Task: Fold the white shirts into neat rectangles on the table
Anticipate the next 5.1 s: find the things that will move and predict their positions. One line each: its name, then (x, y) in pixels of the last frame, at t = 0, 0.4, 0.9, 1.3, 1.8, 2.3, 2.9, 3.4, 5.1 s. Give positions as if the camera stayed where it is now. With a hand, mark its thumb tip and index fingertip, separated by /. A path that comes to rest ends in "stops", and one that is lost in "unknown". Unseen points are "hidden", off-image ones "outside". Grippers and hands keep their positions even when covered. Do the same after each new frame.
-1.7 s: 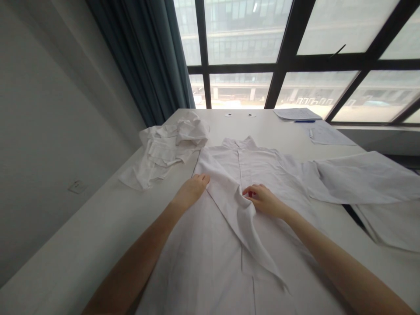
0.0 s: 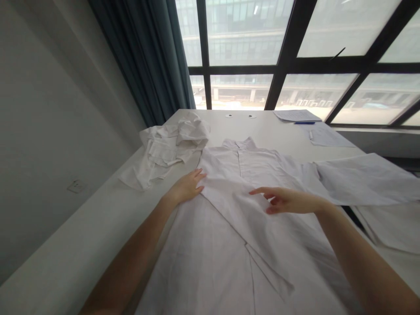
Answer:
left hand: (201, 187)/(205, 176) (205, 190)/(206, 176) (200, 195)/(205, 174) (195, 192)/(205, 175) (191, 178)/(198, 171) (191, 176)/(194, 170) (188, 177)/(197, 170) (188, 176)/(193, 171) (186, 176)/(191, 168)
right hand: (267, 211)/(251, 195) (287, 229)/(266, 216) (300, 237)/(286, 223) unknown

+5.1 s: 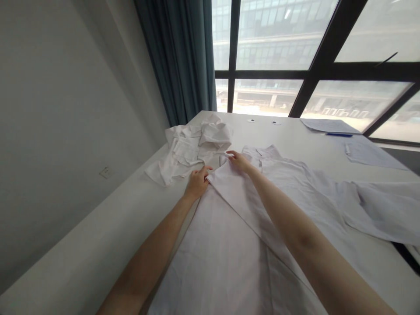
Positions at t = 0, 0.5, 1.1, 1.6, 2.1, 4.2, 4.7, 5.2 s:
left hand: (207, 178)/(213, 170) (204, 181)/(220, 176) (209, 178)/(217, 171) (207, 181)/(218, 172) (212, 179)/(218, 176) (221, 168)/(218, 167) (222, 169)/(219, 170) (221, 171)/(221, 169)
right hand: (229, 158)/(226, 153) (225, 157)/(220, 157) (234, 151)/(230, 146) (233, 163)/(232, 161) (245, 169)/(239, 167) (333, 255)/(340, 255) unknown

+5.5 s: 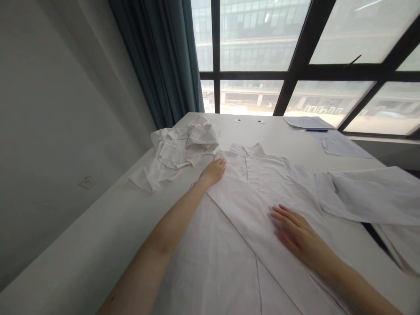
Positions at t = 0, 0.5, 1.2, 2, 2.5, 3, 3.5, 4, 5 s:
left hand: (223, 168)/(227, 163) (225, 166)/(222, 157) (228, 177)/(226, 167) (228, 165)/(222, 156) (222, 158)/(223, 155) (218, 153)/(218, 152) (215, 161)/(214, 157) (221, 162)/(225, 159) (228, 177)/(228, 168)

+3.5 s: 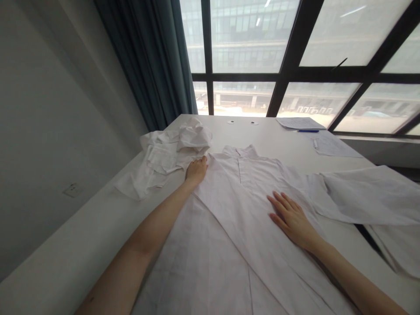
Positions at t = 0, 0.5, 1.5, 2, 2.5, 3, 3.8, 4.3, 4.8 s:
white long-sleeved collared shirt: (245, 224) (246, 224) (246, 227) (247, 236) (247, 242) stops
left hand: (207, 165)/(206, 160) (214, 166)/(217, 162) (220, 181)/(221, 171) (214, 188)/(217, 178) (218, 198)/(218, 183) (212, 194)/(211, 180) (232, 205)/(233, 189) (216, 194)/(214, 180) (214, 201)/(215, 187)
right hand: (271, 214)/(267, 198) (272, 215)/(268, 199) (259, 255)/(245, 235) (258, 245)/(244, 232) (247, 274)/(233, 249) outside/(253, 278) (254, 240)/(245, 218) (265, 245)/(258, 220) (268, 266)/(256, 238)

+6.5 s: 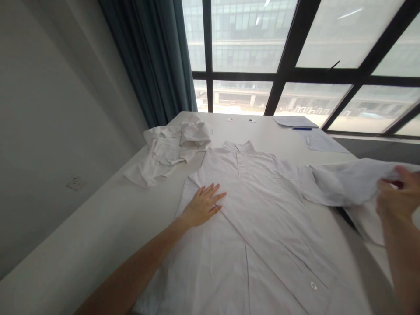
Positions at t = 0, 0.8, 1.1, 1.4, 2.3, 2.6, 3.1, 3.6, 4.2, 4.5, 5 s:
left hand: (221, 206)/(226, 194) (227, 226)/(232, 201) (228, 222)/(239, 220) (213, 207)/(228, 212) (220, 209)/(216, 208) (216, 206)/(213, 209) (213, 212)/(214, 211) (201, 212)/(202, 209) (206, 210)/(201, 211) (204, 226)/(203, 217) (201, 224)/(199, 212)
right hand: (374, 175)/(396, 165) (262, 233)/(243, 223) (264, 228)/(248, 220) (280, 215)/(273, 222) (292, 201)/(280, 179) (298, 191)/(288, 180) (290, 188)/(288, 186) (292, 189)/(288, 183) (295, 178)/(292, 180) (293, 182)/(292, 180) (290, 186)/(287, 180)

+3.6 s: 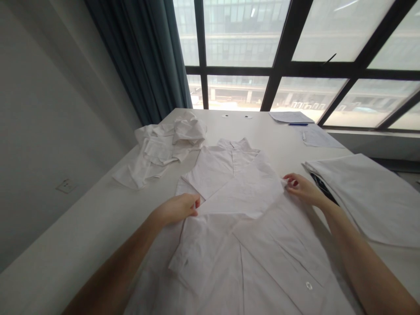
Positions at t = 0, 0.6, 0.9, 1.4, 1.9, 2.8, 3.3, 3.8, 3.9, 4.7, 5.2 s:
left hand: (193, 214)/(195, 212) (199, 213)/(194, 213) (196, 230)/(196, 220) (192, 229)/(191, 215) (189, 251)/(191, 232) (205, 209)/(208, 210) (207, 206)/(215, 205) (210, 206)/(218, 202) (212, 204)/(218, 201) (231, 228)/(239, 209) (241, 193)/(245, 186)
right hand: (287, 187)/(283, 181) (291, 176)/(287, 178) (288, 180)/(288, 178) (285, 184)/(282, 178) (290, 185)/(284, 185) (276, 172)/(278, 175) (275, 171)/(276, 173) (277, 168)/(278, 169) (275, 167)/(273, 163) (277, 161)/(274, 160) (282, 176)/(282, 178)

